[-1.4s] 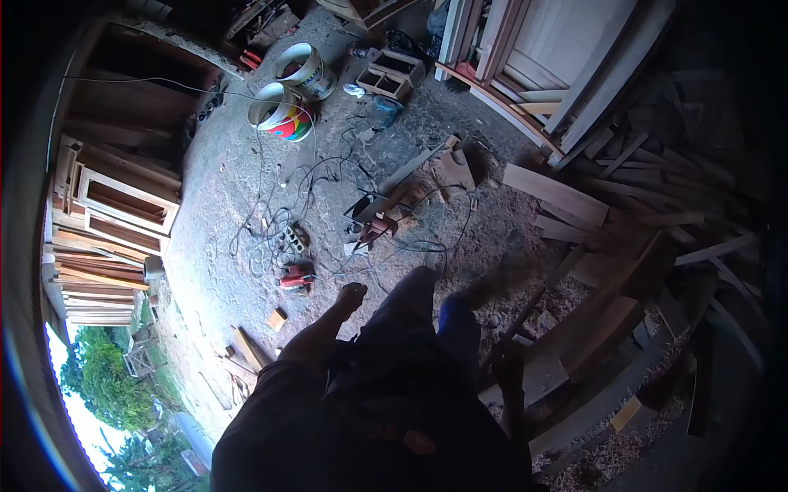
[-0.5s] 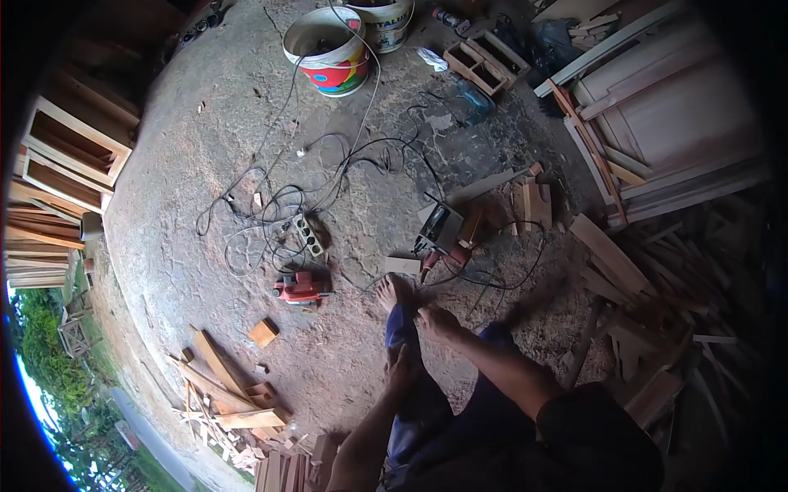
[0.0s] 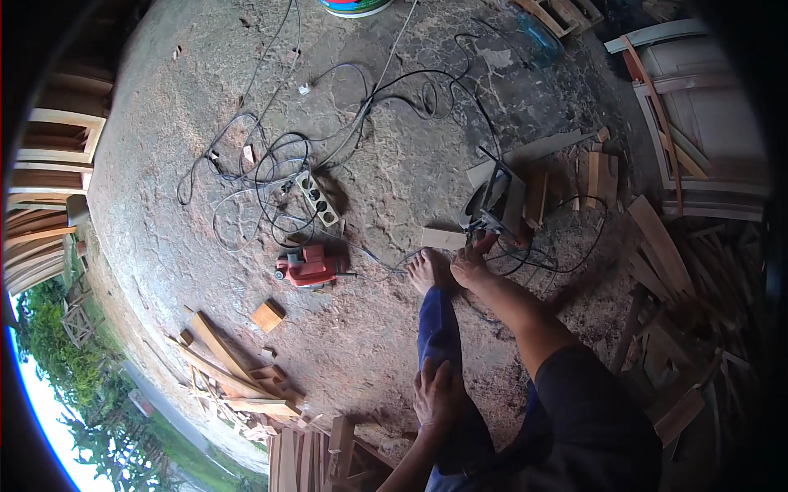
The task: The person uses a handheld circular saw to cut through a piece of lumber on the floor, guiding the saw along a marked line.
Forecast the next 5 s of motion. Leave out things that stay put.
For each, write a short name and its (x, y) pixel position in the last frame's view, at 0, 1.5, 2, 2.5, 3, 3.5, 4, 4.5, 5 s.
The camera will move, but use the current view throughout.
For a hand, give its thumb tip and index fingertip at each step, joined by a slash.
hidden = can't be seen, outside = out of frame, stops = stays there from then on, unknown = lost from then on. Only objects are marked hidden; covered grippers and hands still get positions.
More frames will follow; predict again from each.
red and grey circular saw: (499, 212) (693, 422) (654, 432) (660, 466) (645, 454) stops
left hand: (457, 377)/(444, 363) (544, 338)/(550, 318) (681, 374)/(680, 366) (691, 405)/(690, 403) (660, 433)/(663, 421) (660, 428)/(660, 419) (663, 432)/(666, 423) (663, 428)/(665, 418) (658, 429)/(662, 406)
right hand: (459, 265)/(463, 261) (679, 467)/(700, 437) (663, 483)/(669, 471) (653, 488)/(655, 481) (650, 479)/(652, 472) stops

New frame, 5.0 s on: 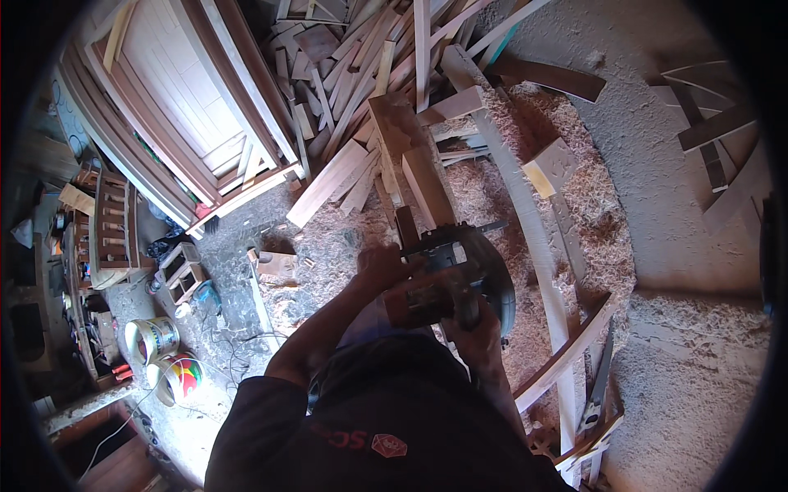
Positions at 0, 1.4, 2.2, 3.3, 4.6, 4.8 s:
left hand: (422, 263)/(396, 257) (431, 256)/(423, 248) (425, 253)/(421, 240) (442, 211)/(459, 203) (415, 230)/(450, 205) (413, 227)/(448, 206)
right hand: (444, 322)/(458, 296) (463, 319)/(475, 309) (458, 323)/(472, 310) (474, 322)/(481, 297) (447, 325)/(463, 296) (445, 325)/(462, 295)

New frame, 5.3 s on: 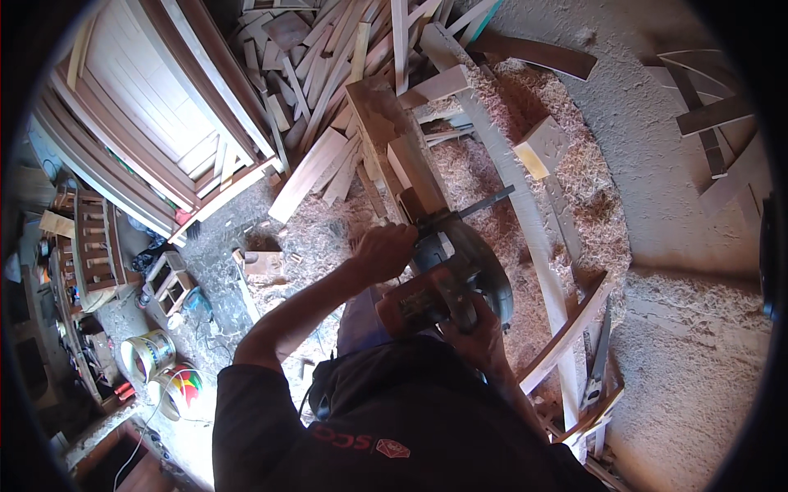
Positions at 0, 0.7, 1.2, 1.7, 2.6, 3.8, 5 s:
left hand: (410, 251)/(407, 239) (419, 243)/(402, 239) (413, 246)/(414, 238) (399, 212)/(434, 177) (422, 217)/(426, 196) (424, 247)/(411, 240) (421, 245)/(411, 242)
right hand: (443, 323)/(457, 291) (438, 322)/(454, 289) (438, 321)/(454, 289) (449, 319)/(465, 291) (458, 314)/(469, 303) (460, 312)/(472, 304) (463, 312)/(475, 300)

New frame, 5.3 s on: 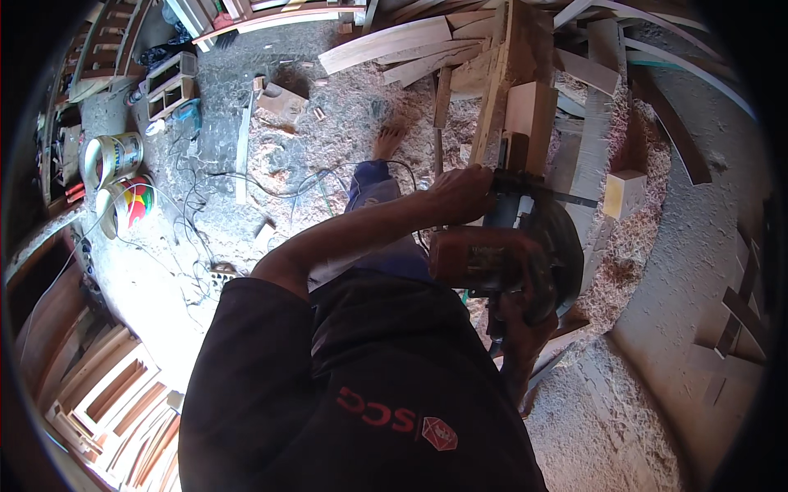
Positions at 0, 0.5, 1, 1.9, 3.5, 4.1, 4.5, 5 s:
left hand: (491, 197)/(481, 186) (490, 196)/(480, 187) (488, 196)/(479, 184) (506, 196)/(508, 189) (503, 145)/(541, 140) (495, 157)/(542, 142) (496, 154)/(544, 145) (490, 152)/(545, 133)
right hand: (504, 298)/(520, 284) (501, 299)/(514, 288) (495, 297)/(511, 288) (492, 295)/(514, 276) (493, 291)/(506, 285) (491, 293)/(509, 281) (492, 292)/(506, 283) (486, 289)/(501, 280)

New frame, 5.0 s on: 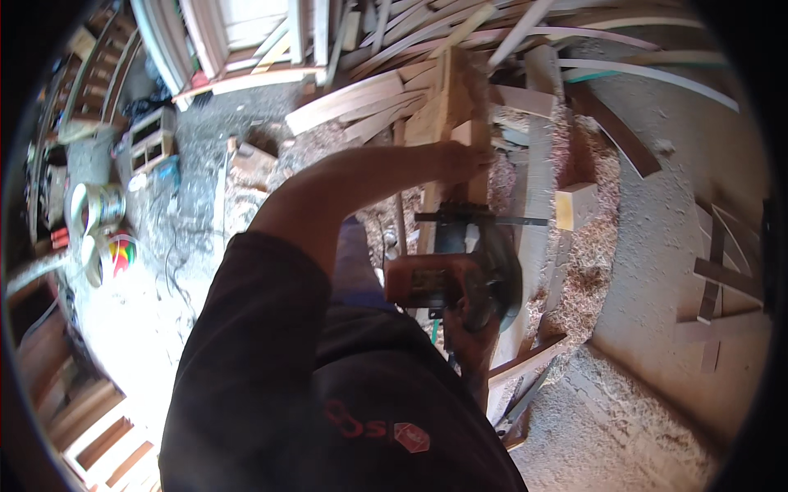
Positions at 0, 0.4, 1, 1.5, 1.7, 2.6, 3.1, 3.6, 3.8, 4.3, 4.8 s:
red and grey circular saw: (457, 269) (456, 271) (450, 303) (445, 296) (448, 292) (459, 274) (456, 268) (458, 260) (455, 254) (459, 242) (461, 228)
left hand: (441, 193)/(489, 167) (434, 200)/(485, 166) (420, 190)/(484, 161) (423, 176)/(483, 162) (425, 176)/(483, 162) (441, 175)/(480, 164) (439, 176)/(483, 166) (440, 170)/(481, 165) (439, 170)/(480, 167) (436, 164)/(488, 150) (441, 154)/(489, 148)
right hand: (447, 312)/(460, 302) (442, 312)/(454, 304) (430, 347)/(443, 335) (425, 341)/(440, 324) (431, 337)/(445, 319) (443, 312)/(456, 295) (440, 309)/(455, 289) (440, 300)/(454, 283) (441, 294)/(455, 279) (443, 282)/(457, 268) (445, 267)/(458, 254)

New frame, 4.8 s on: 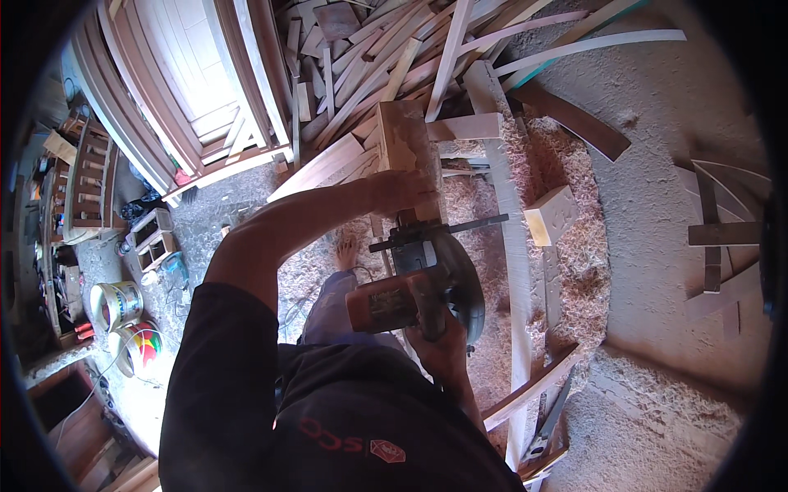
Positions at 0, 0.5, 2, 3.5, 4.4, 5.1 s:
red and grey circular saw: (417, 288) (419, 280) (415, 253) (414, 243) (414, 243) (414, 237)
left hand: (396, 214)/(438, 195) (398, 212)/(418, 181) (355, 263)/(360, 265) (355, 253)/(358, 253) (356, 252)/(358, 254) (354, 246)/(357, 250)
right hand: (409, 328)/(421, 312) (407, 319)/(420, 305) (408, 293)/(420, 279) (410, 283)/(420, 269) (409, 280)/(421, 268) (408, 275)/(419, 260)

